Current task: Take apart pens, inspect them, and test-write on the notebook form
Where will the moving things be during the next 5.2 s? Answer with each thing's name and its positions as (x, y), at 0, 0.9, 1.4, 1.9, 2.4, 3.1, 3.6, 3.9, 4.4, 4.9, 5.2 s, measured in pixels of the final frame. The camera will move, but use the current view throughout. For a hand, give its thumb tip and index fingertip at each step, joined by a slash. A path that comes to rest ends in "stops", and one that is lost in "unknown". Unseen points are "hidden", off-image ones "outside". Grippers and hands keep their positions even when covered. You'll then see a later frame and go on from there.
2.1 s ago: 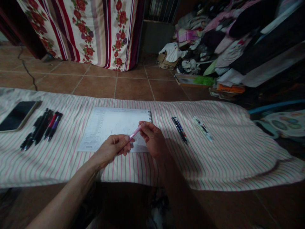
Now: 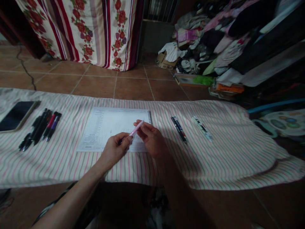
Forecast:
left hand: (133, 137)/(133, 140) (132, 137)/(132, 139) (135, 136)/(134, 141) (133, 139)/(133, 139) (135, 139)/(135, 144) (137, 138)/(138, 144) (136, 139)/(136, 144) (135, 140)/(135, 140) stops
right hand: (141, 124)/(138, 122) (143, 122)/(139, 120) (136, 127)/(132, 126) (143, 122)/(142, 123) (145, 123)/(143, 123) (145, 122)/(143, 122) (144, 122)/(143, 124) (143, 122)/(142, 125) (144, 122)/(142, 123) (139, 125)/(135, 124) (136, 126)/(137, 129)

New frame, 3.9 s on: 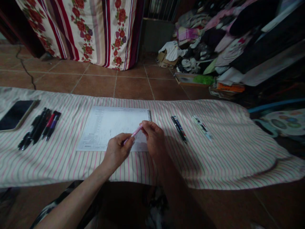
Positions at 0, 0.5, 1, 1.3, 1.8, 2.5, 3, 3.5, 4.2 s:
left hand: (134, 139)/(135, 139) (133, 138)/(134, 139) (135, 136)/(135, 139) (134, 137)/(134, 138) (134, 135)/(134, 137) (135, 131)/(134, 140) stops
right hand: (143, 122)/(142, 124) (143, 122)/(142, 123) (138, 124)/(135, 123) (136, 125)/(136, 128) (136, 126)/(133, 128) (135, 125)/(133, 125) (135, 126)/(133, 125) (135, 123)/(134, 126) (139, 121)/(135, 120)

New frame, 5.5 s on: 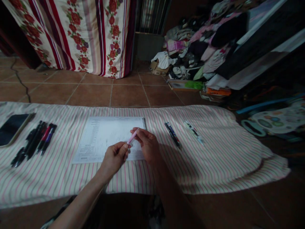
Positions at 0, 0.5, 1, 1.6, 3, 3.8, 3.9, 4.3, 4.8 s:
pink pen: (130, 141) (129, 138) (118, 136) (112, 135) stops
left hand: (130, 144)/(131, 149) (130, 143)/(130, 142) (121, 136)/(122, 139) (114, 134)/(117, 136) stops
right hand: (138, 129)/(134, 129) (135, 131)/(134, 125) (122, 144)/(115, 135) (115, 152)/(111, 133) (113, 156)/(112, 134) (114, 153)/(112, 137) (115, 152)/(112, 137) (114, 152)/(112, 136) (111, 157)/(112, 135)

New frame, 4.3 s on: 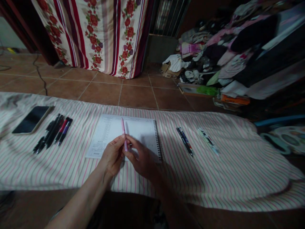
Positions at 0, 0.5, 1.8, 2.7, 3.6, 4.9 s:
pink pen: (124, 134) (125, 135) (129, 137) (155, 130) (159, 132) (208, 139)
left hand: (126, 136)/(128, 138) (128, 134)/(128, 136) (129, 132)/(129, 135) (135, 150)/(140, 147) (135, 149)/(136, 148) (136, 150)/(135, 148)
right hand: (127, 152)/(126, 136) (124, 156)/(126, 135) (138, 142)/(136, 134) (149, 129)/(148, 130) (153, 131)/(150, 132) (201, 138)/(200, 134)

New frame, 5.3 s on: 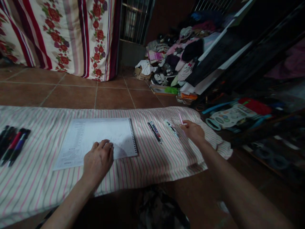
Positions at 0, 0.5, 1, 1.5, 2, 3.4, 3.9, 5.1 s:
pink pen: (183, 124) (173, 126) stops
purple pen with black grip: (20, 148) (20, 148) (20, 148) (20, 148) (20, 148) (38, 134) (76, 130) (100, 136)
left hand: (112, 147)/(113, 146) (112, 147)/(113, 146) (112, 147)/(113, 146) (111, 147)/(113, 146) (65, 136)/(68, 135) (36, 136)/(37, 132) (76, 133)/(74, 126) (111, 134)/(108, 132)
right hand: (181, 125)/(182, 123) (174, 126)/(174, 126) (173, 126)/(172, 127) (146, 124)/(144, 121) (99, 143)/(97, 141) (99, 144)/(98, 143) (101, 142)/(100, 140) (117, 130)/(118, 133)

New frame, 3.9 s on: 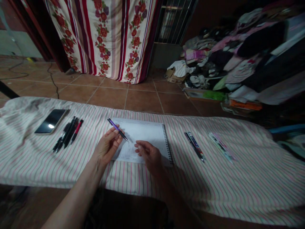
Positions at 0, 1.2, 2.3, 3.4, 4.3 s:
purple pen with black grip: (118, 130) (138, 139) (149, 138) (140, 140) (138, 141)
left hand: (119, 132)/(118, 126) (149, 140)/(145, 136) (136, 136)/(147, 135) (143, 143)/(145, 137) (140, 140)/(142, 137)
right hand: (138, 145)/(136, 143) (156, 137)/(154, 139) (162, 134)/(163, 136) (157, 137)/(156, 138) (156, 137)/(153, 137)

